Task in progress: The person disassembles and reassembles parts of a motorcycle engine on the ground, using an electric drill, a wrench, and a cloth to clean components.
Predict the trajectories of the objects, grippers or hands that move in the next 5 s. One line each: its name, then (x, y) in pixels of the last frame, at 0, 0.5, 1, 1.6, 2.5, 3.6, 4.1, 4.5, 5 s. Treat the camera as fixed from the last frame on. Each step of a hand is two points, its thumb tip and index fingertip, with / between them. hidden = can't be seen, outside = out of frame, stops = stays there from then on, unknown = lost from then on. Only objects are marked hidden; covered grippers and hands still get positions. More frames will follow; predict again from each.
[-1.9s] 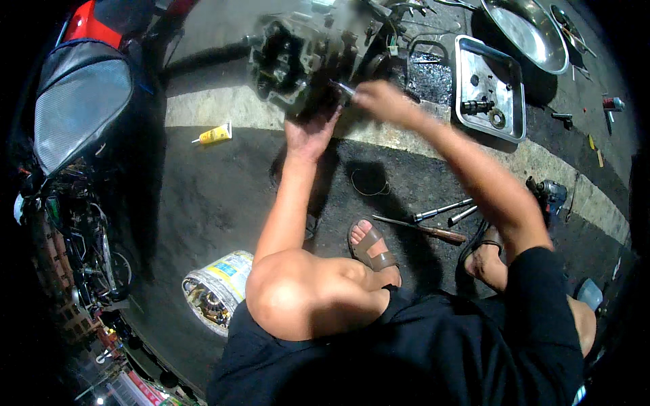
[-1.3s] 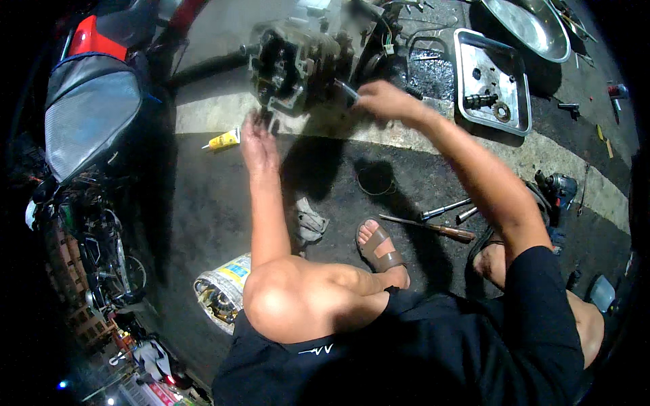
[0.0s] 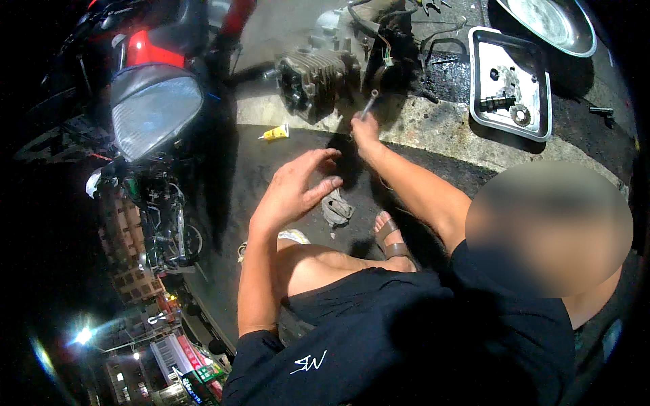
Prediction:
silver ring wrench: (365, 112) (369, 105) (373, 98) (356, 111) (354, 111) (355, 104) (357, 111) stops
left hand: (334, 182)/(334, 154) (314, 157)/(312, 132) (333, 146)/(331, 124) (297, 147)/(300, 128) (296, 139)/(300, 122) (307, 152)/(310, 131) stops
right hand: (352, 116)/(353, 118) (347, 122)/(342, 98) (350, 107)/(349, 93) (346, 90)/(343, 98) (345, 97)/(345, 101) (346, 94)/(347, 97) stops

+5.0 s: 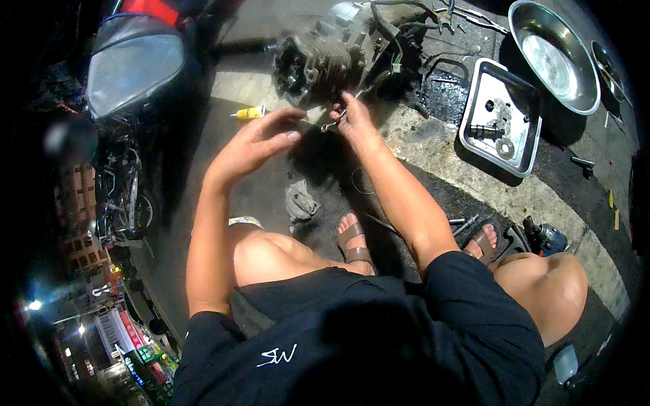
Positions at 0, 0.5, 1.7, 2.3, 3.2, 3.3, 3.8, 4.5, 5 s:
silver ring wrench: (345, 111) (343, 108) (347, 109) (373, 87) (385, 102) (382, 100) (391, 106) (378, 102) (370, 101)
left hand: (296, 137)/(304, 118) (299, 138)/(304, 118) (294, 147)/(301, 125) (181, 120)/(189, 107) (282, 69)/(268, 62) (280, 69)/(264, 62) (281, 61)/(271, 55) (268, 77)/(266, 75) (259, 144)/(266, 146)
right hand: (343, 92)/(343, 94) (339, 88)/(339, 93) (344, 90)/(341, 93) (355, 81)/(354, 80) (371, 86)/(375, 91) (370, 84)/(375, 91) (383, 90)/(382, 97) (356, 88)/(363, 95) (355, 85)/(355, 93)

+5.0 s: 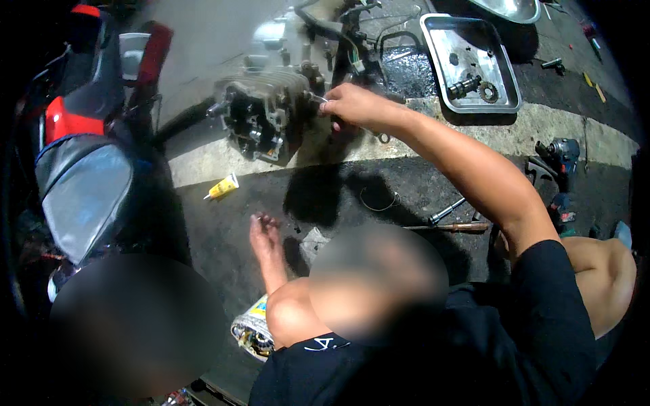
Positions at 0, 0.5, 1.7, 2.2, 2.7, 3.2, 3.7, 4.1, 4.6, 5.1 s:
silver ring wrench: (346, 116) (328, 104) (315, 109) (328, 113) (335, 88) (329, 118) (335, 91) (322, 123) (312, 117) (313, 115)
left hand: (250, 215)/(259, 214) (183, 347)/(201, 338) (231, 172)/(235, 164) (248, 174)/(249, 167) (284, 190)/(284, 182) (307, 194)/(303, 185) (311, 225)/(307, 215) (340, 204)/(338, 194) (356, 197)/(348, 187) (352, 198)/(346, 188)
right hand: (322, 107)/(326, 115) (309, 102)/(309, 96) (297, 88)/(300, 100) (320, 110)/(320, 114) (323, 93)/(330, 93) (319, 125)/(317, 111) (326, 101)/(325, 96) (309, 117)/(313, 113) (294, 90)/(299, 100) (297, 89)/(302, 101)

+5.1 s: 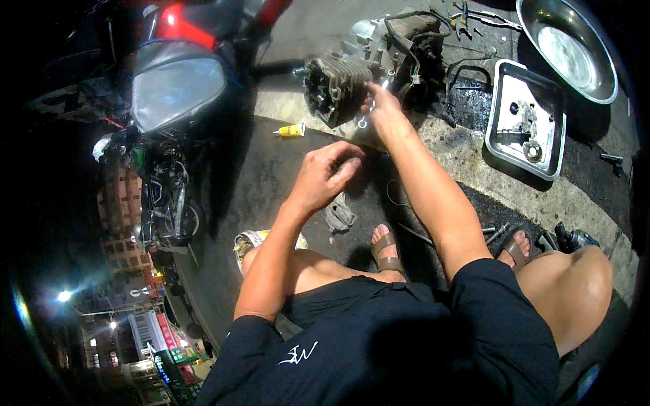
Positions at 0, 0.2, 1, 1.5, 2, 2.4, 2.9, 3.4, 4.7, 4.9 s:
silver ring wrench: (375, 103) (377, 99) (381, 97) (375, 102) (379, 97) (382, 98) (401, 90) (395, 90) (391, 91) (385, 108)
left hand: (355, 162)/(357, 155) (349, 154)/(350, 149) (344, 153)/(346, 146) (343, 152)/(344, 148) (348, 154)/(349, 149) (346, 153)/(348, 145) (343, 150)/(346, 146) (344, 121)/(349, 127) (353, 93)/(348, 61) (353, 92)/(346, 62)
right hand: (370, 79)/(370, 89) (369, 79)/(370, 88) (368, 79)/(369, 86) (367, 80)/(368, 87) (369, 76)/(370, 85) (372, 84)/(371, 91) (388, 94)/(396, 94) (379, 95)/(387, 93) (386, 91)/(390, 96) (375, 107)/(381, 105)

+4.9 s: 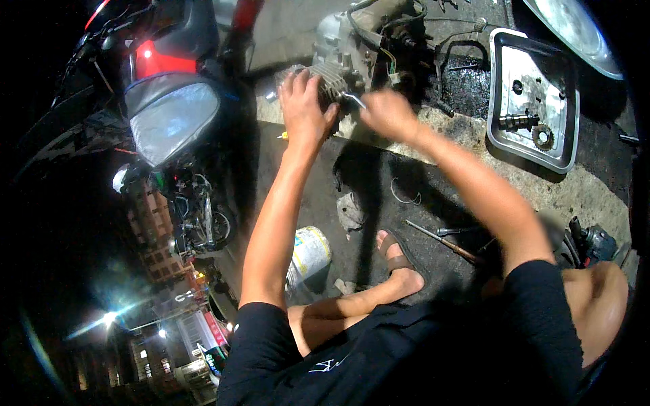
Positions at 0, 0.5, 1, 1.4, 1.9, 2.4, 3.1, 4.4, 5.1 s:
silver ring wrench: (374, 109) (386, 100) (376, 93) (373, 113) (381, 106) (379, 97) (375, 84) (371, 95) (369, 99)
motorcycle engine: (347, 59) (352, 59) (350, 56) (356, 56) (349, 59) (350, 67) (352, 46) (352, 59) (353, 63)
left hand: (333, 103)/(318, 74) (336, 100)/(322, 72) (336, 101)/(322, 73) (339, 99)/(324, 71) (338, 102)/(324, 75) (345, 82)/(338, 75) (337, 69)/(332, 49) (328, 64)/(327, 55) (326, 68)/(324, 59)
right hand: (363, 111)/(369, 105) (376, 100)/(379, 98) (369, 95)/(373, 94) (364, 115)/(367, 104) (371, 109)/(374, 106) (367, 98)/(360, 102) (358, 67)/(357, 72) (352, 77)/(353, 84) (350, 82)/(352, 89)

